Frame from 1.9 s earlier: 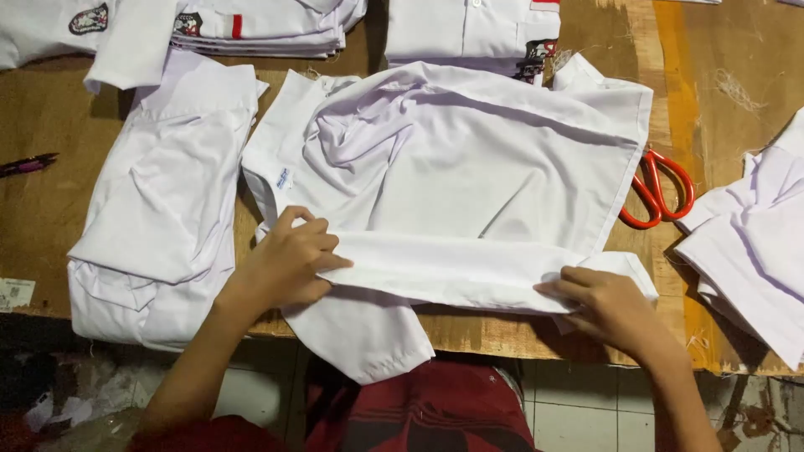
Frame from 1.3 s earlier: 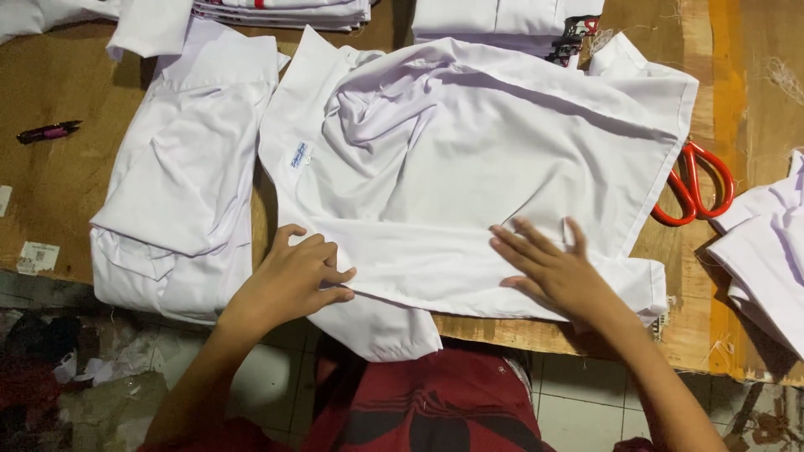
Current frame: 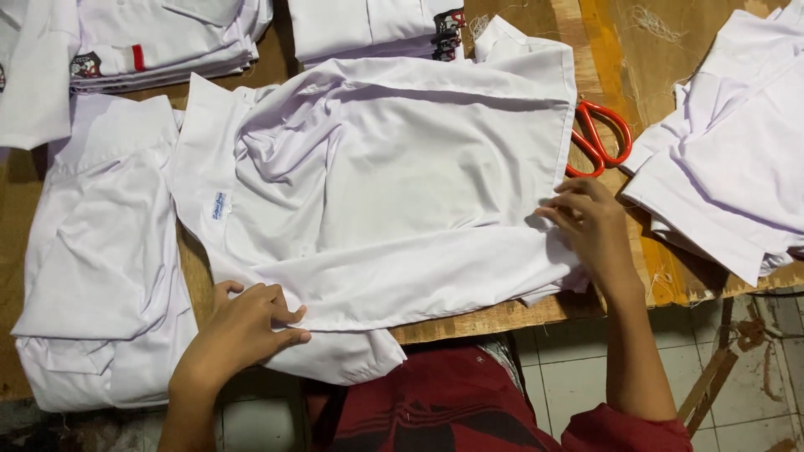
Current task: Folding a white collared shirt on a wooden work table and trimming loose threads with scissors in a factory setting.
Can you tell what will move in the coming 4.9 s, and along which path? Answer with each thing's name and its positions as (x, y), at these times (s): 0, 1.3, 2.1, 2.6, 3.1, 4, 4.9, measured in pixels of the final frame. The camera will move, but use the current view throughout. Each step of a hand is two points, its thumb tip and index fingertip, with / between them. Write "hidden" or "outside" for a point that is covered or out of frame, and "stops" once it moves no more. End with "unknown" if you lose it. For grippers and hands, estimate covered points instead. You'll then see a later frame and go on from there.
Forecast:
white collared shirt with chest badge: (383, 207) (385, 205) (386, 203) (387, 205) (382, 205) (394, 196) (385, 189)
left hand: (307, 335)/(303, 324) (306, 336)/(304, 323) (307, 334)/(305, 325) (306, 333)/(306, 328) (304, 327)/(300, 330) (289, 143)/(281, 138) (416, 255)/(413, 248)
right hand: (541, 217)/(545, 201) (556, 227)/(550, 203) (522, 261)/(517, 271) (499, 271)/(486, 257) (609, 220)/(621, 229) (568, 165)/(585, 129) (586, 191)/(577, 188)

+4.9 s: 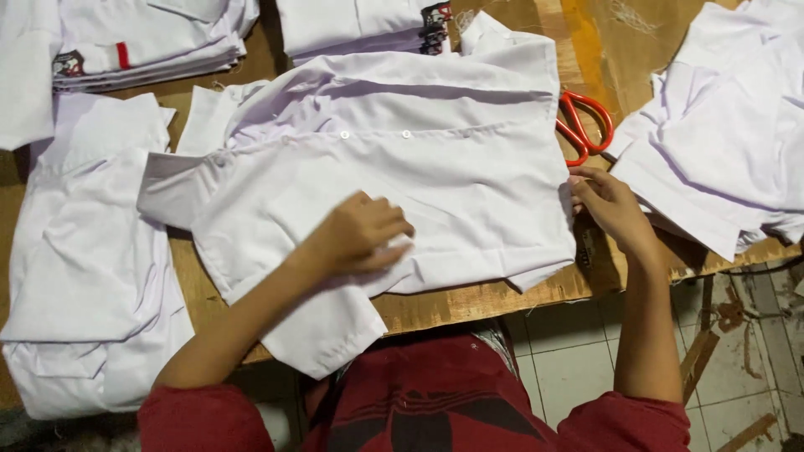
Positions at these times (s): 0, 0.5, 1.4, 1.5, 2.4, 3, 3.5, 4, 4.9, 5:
white collared shirt with chest badge: (377, 182) (381, 178) (379, 186) (380, 192) (402, 213) (400, 208) (411, 234) (414, 238) (409, 217) (410, 213)
left hand: (411, 245)/(407, 239) (407, 201)/(404, 194) (398, 282)/(381, 259) (397, 282)/(385, 282) (232, 155)/(182, 145) (208, 172)/(211, 170) (135, 264)/(172, 251) (240, 170)/(255, 180) (272, 119)/(266, 99) (319, 140)/(325, 122)
right hand: (572, 179)/(563, 176) (529, 280)/(524, 246) (555, 227)/(580, 179) (537, 240)/(553, 186) (489, 110)/(483, 61) (516, 56)/(520, 49) (612, 159)/(593, 162) (546, 135)/(522, 126) (484, 114)/(477, 68) (449, 119)/(437, 79)

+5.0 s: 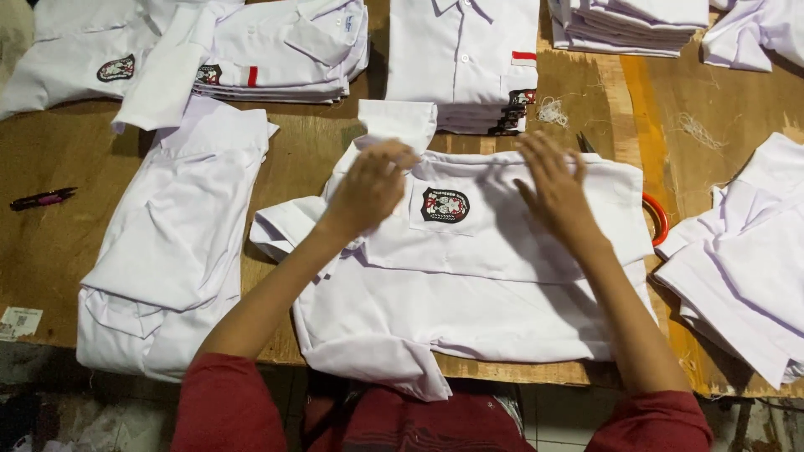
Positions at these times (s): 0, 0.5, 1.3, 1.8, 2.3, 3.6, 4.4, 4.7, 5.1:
white collared shirt with chest badge: (465, 257) (464, 255) (456, 257) (465, 255) (451, 255) (455, 253) (458, 255) (457, 254) (448, 246)
left hand: (401, 175)/(412, 161) (432, 227)/(446, 198) (431, 227)/(449, 196) (431, 229)/(448, 199) (420, 237)/(438, 207) (419, 235)/(438, 206) (418, 235)/(438, 206) (419, 237)/(439, 208) (503, 285)/(520, 268)
right hand: (518, 182)/(516, 146) (518, 164)/(519, 142) (629, 172)/(646, 160) (651, 212)/(661, 193) (607, 193)/(609, 177) (625, 218)/(628, 220) (572, 272)/(576, 250) (595, 270)/(595, 266) (611, 329)/(618, 341)

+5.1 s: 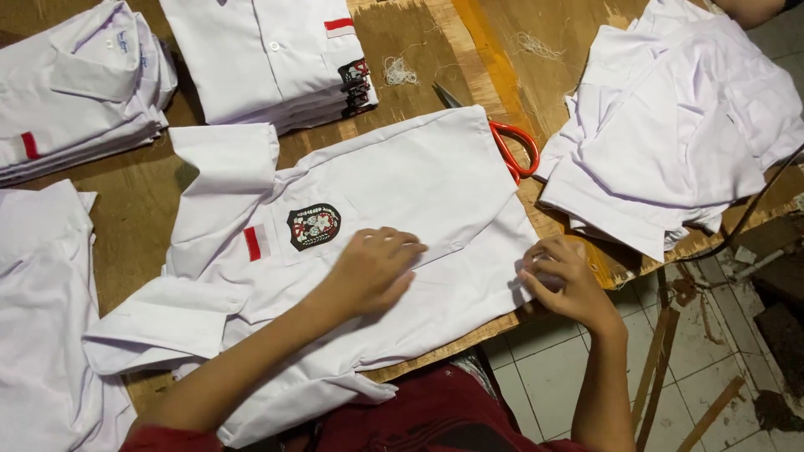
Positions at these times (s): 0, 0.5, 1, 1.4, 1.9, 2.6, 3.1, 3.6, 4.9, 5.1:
white collared shirt with chest badge: (345, 257) (345, 260) (348, 260) (351, 262) (352, 259) (356, 269) (373, 263) (377, 268) (373, 258) (373, 258)
left hand: (411, 275)/(422, 252) (457, 231)/(450, 232) (446, 221)/(445, 223) (444, 223)/(445, 221) (456, 247)/(449, 241) (211, 217)/(179, 194) (225, 241)/(231, 224) (218, 218)/(186, 177) (216, 209)/(194, 200) (211, 209)/(190, 200)
right hand: (521, 275)/(530, 282) (485, 247)/(491, 223) (477, 222)/(468, 216) (532, 216)/(528, 209) (511, 208)/(524, 195) (330, 189)/(320, 151) (359, 186)/(350, 149) (273, 155)/(284, 122) (298, 181)/(271, 148) (290, 171)/(276, 152)

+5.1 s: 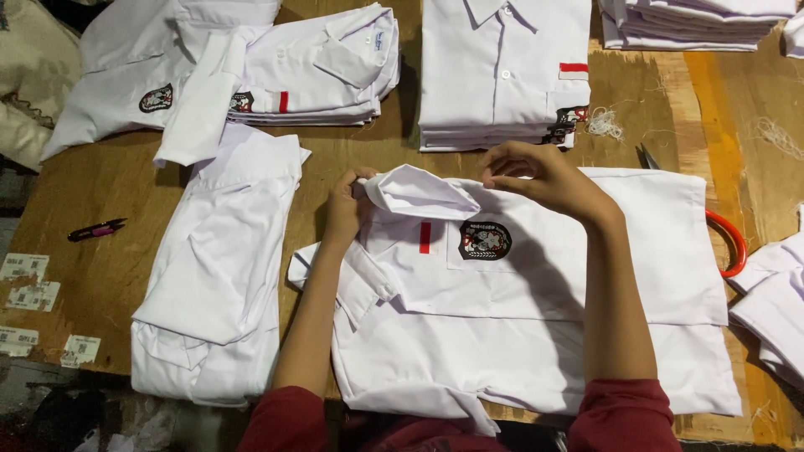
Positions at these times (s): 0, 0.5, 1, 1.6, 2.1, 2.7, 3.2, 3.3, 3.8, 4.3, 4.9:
white collared shirt with chest badge: (521, 295) (519, 298) (514, 300) (514, 302) (507, 307) (503, 293) (507, 285) (509, 285) (501, 278) (510, 286) (527, 281)
left hand: (387, 194)/(376, 181) (384, 191)/(375, 176) (405, 213)/(402, 184) (372, 198)/(373, 189) (314, 201)/(316, 211) (400, 287)/(401, 302) (371, 253)/(379, 248) (363, 244)/(369, 241) (415, 285)/(418, 251) (462, 320)/(478, 285) (447, 297)/(470, 290)
right hand: (486, 190)/(479, 169) (491, 195)/(481, 184) (439, 191)/(440, 179) (467, 160)/(448, 117) (437, 244)/(432, 238) (693, 246)/(702, 249) (724, 192)/(731, 189) (742, 168)/(743, 173) (705, 182)/(725, 174) (628, 305)/(622, 266) (669, 289)/(654, 254)

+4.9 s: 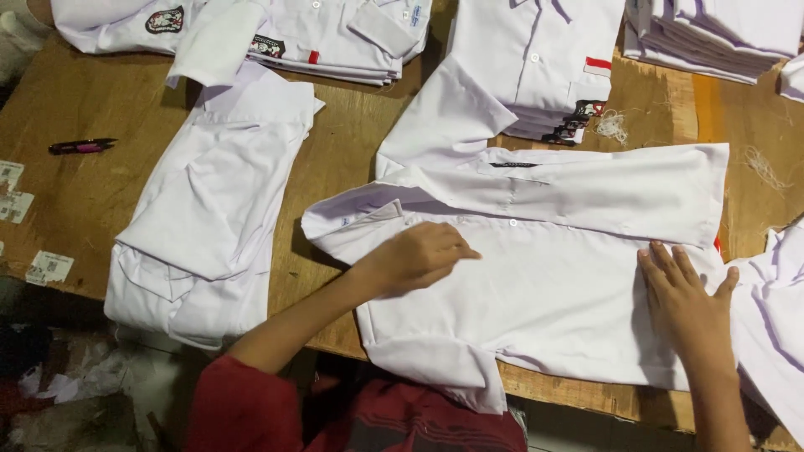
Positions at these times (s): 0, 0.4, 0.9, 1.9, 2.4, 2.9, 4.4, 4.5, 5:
white collared shirt with chest badge: (528, 257) (526, 265) (536, 268) (538, 262) (540, 269) (531, 263) (534, 257) stops
left hand: (453, 260)/(476, 256) (395, 230)/(379, 191) (389, 205)/(378, 213) (409, 217)/(395, 221) (429, 237)/(410, 217) (400, 220)/(391, 222) (409, 210)/(410, 210) (420, 203)/(412, 210) (389, 196)/(399, 171)
right hand: (650, 285)/(642, 252) (448, 208)/(447, 181) (426, 185)/(427, 186) (441, 215)/(438, 207) (437, 224)/(440, 213) (428, 223)/(423, 211) (419, 218)/(423, 207) (420, 219)/(423, 205) (426, 220)/(431, 203)

